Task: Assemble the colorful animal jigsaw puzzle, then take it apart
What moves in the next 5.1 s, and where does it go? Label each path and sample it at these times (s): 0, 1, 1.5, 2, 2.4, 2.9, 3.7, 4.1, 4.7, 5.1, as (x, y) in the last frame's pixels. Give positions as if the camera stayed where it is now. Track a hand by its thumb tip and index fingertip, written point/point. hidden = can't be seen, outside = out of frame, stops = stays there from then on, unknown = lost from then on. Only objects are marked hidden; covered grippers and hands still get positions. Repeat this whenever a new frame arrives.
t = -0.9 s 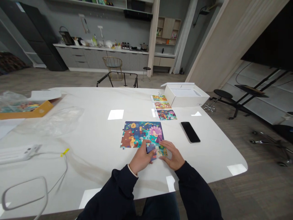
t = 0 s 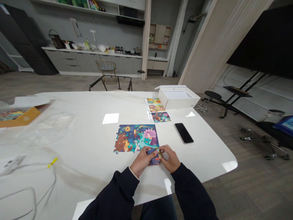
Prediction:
stack of colorful puzzle pieces: (154, 156) (143, 142) (143, 141) (142, 140) (144, 140) (141, 137) stops
colorful animal jigsaw puzzle: (136, 138) (136, 138) (136, 138) (136, 138) (136, 138) (136, 138) (136, 138) (131, 140) stops
left hand: (159, 150)/(154, 150) (148, 140)/(144, 140) (148, 140)/(146, 138) (146, 138)/(145, 139) (147, 139)/(143, 131) (144, 137)/(143, 134) (142, 136)/(140, 135) (142, 136)/(141, 134) (143, 136)/(141, 135) (144, 137)/(143, 134)
right hand: (161, 156)/(157, 151) (155, 151)/(157, 142) (157, 144)/(160, 139) (157, 142)/(157, 137) (151, 140)/(151, 138) (147, 133)/(147, 131) (153, 131)/(152, 125) (148, 130)/(148, 122) (152, 124)/(154, 121) (155, 123)/(158, 122)

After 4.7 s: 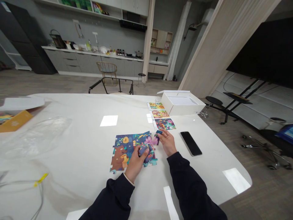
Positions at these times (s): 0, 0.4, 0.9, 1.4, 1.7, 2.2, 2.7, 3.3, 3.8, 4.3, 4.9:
stack of colorful puzzle pieces: (144, 150) (145, 150) (141, 147) (141, 148) (141, 147) (135, 145) (136, 146) (136, 147) (136, 147) (136, 144) (113, 143)
left hand: (149, 148)/(146, 146) (150, 149)/(148, 145) (144, 145)/(142, 141) (145, 146)/(143, 142) (144, 145)/(142, 141) (137, 141)/(135, 139) (141, 143)/(140, 141) (138, 141)/(136, 137) (140, 142)/(137, 140) (136, 141)/(133, 137) (110, 137)/(113, 140)
right hand: (158, 134)/(160, 129) (161, 133)/(164, 130) (156, 136)/(155, 133) (160, 135)/(158, 136) (152, 137)/(150, 140) (147, 146)/(151, 142) (147, 141)/(149, 142) (149, 137)/(147, 133) (149, 135)/(151, 131) (145, 136)/(142, 136) (140, 138)/(142, 133)

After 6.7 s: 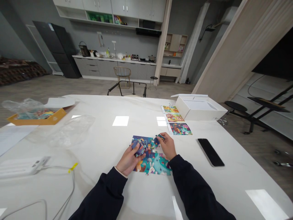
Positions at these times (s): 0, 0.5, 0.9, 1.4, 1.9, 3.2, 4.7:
stack of colorful puzzle pieces: (139, 147) (144, 147) (145, 148) (137, 145) (140, 147) (134, 144) (122, 140)
left hand: (141, 144)/(141, 144) (146, 148)/(145, 142) (147, 149)/(146, 144) (139, 143)/(138, 140) (142, 145)/(142, 142) (136, 142)/(137, 139) (123, 137)/(124, 138)
right hand: (157, 136)/(159, 137) (155, 140)/(158, 141) (156, 139)/(157, 142) (149, 143)/(149, 136) (149, 141)/(153, 139) (143, 134)/(146, 135) (134, 150)/(135, 142)

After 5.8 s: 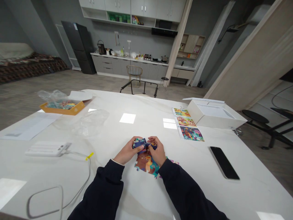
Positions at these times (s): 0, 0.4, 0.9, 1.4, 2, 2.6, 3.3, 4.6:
stack of colorful puzzle pieces: (140, 145) (137, 142) (132, 137) (137, 140) (133, 137) (142, 143) (142, 143) (148, 149)
left hand: (144, 147)/(143, 140) (141, 144)/(139, 135) (133, 136)/(135, 133) (139, 138)/(139, 135) (134, 135)/(137, 132) (143, 141)/(145, 137) (144, 142)/(146, 137) (150, 148)/(150, 142)
right hand: (150, 146)/(148, 140) (143, 151)/(145, 148) (150, 143)/(149, 145) (145, 147)/(145, 144) (137, 158)/(141, 153) (151, 138)/(153, 138) (153, 149)/(155, 145) (156, 144)/(158, 145)

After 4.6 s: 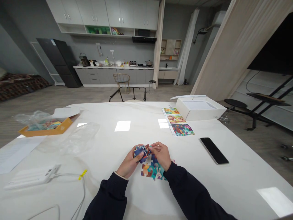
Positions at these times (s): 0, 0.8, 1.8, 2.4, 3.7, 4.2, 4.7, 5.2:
stack of colorful puzzle pieces: (141, 153) (137, 150) (141, 152) (146, 154) (145, 156) (145, 155) (146, 157) (148, 156)
colorful animal jigsaw puzzle: (154, 169) (155, 166) (157, 169) (157, 169) (160, 167) (161, 170) stops
left hand: (143, 152)/(143, 146) (137, 148)/(141, 145) (142, 150)/(145, 149) (148, 156)/(146, 146) (146, 156)/(147, 147) (145, 155)/(147, 146) (148, 156)/(149, 149) (149, 157)/(151, 149)
right hand: (149, 146)/(151, 147) (147, 168)/(152, 163) (154, 157)/(156, 150) (153, 153)/(152, 148) (152, 157)/(153, 149) (153, 155)/(153, 152) (155, 150)/(156, 147) (156, 150)/(155, 144)

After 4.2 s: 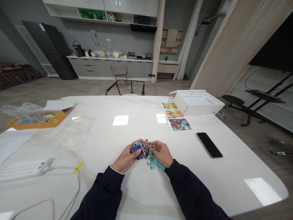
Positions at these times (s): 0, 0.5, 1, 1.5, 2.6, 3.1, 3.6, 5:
stack of colorful puzzle pieces: (141, 149) (142, 151) (144, 150) (140, 147) (142, 150) (144, 152) (147, 154) (121, 151)
colorful animal jigsaw puzzle: (157, 163) (157, 163) (157, 163) (154, 162) (160, 160) (160, 157) (158, 156) hidden
left hand: (141, 149)/(143, 140) (144, 151)/(145, 143) (145, 151)/(147, 143) (140, 145)/(143, 142) (144, 149)/(145, 142) (146, 153)/(150, 146) (148, 156)/(150, 146) (118, 151)/(125, 144)
right hand: (149, 149)/(150, 146) (152, 144)/(153, 141) (152, 144)/(151, 139) (151, 169)/(153, 158) (160, 166)/(164, 152) (163, 152)/(165, 151) (160, 150)/(158, 146) (139, 135)/(138, 132)

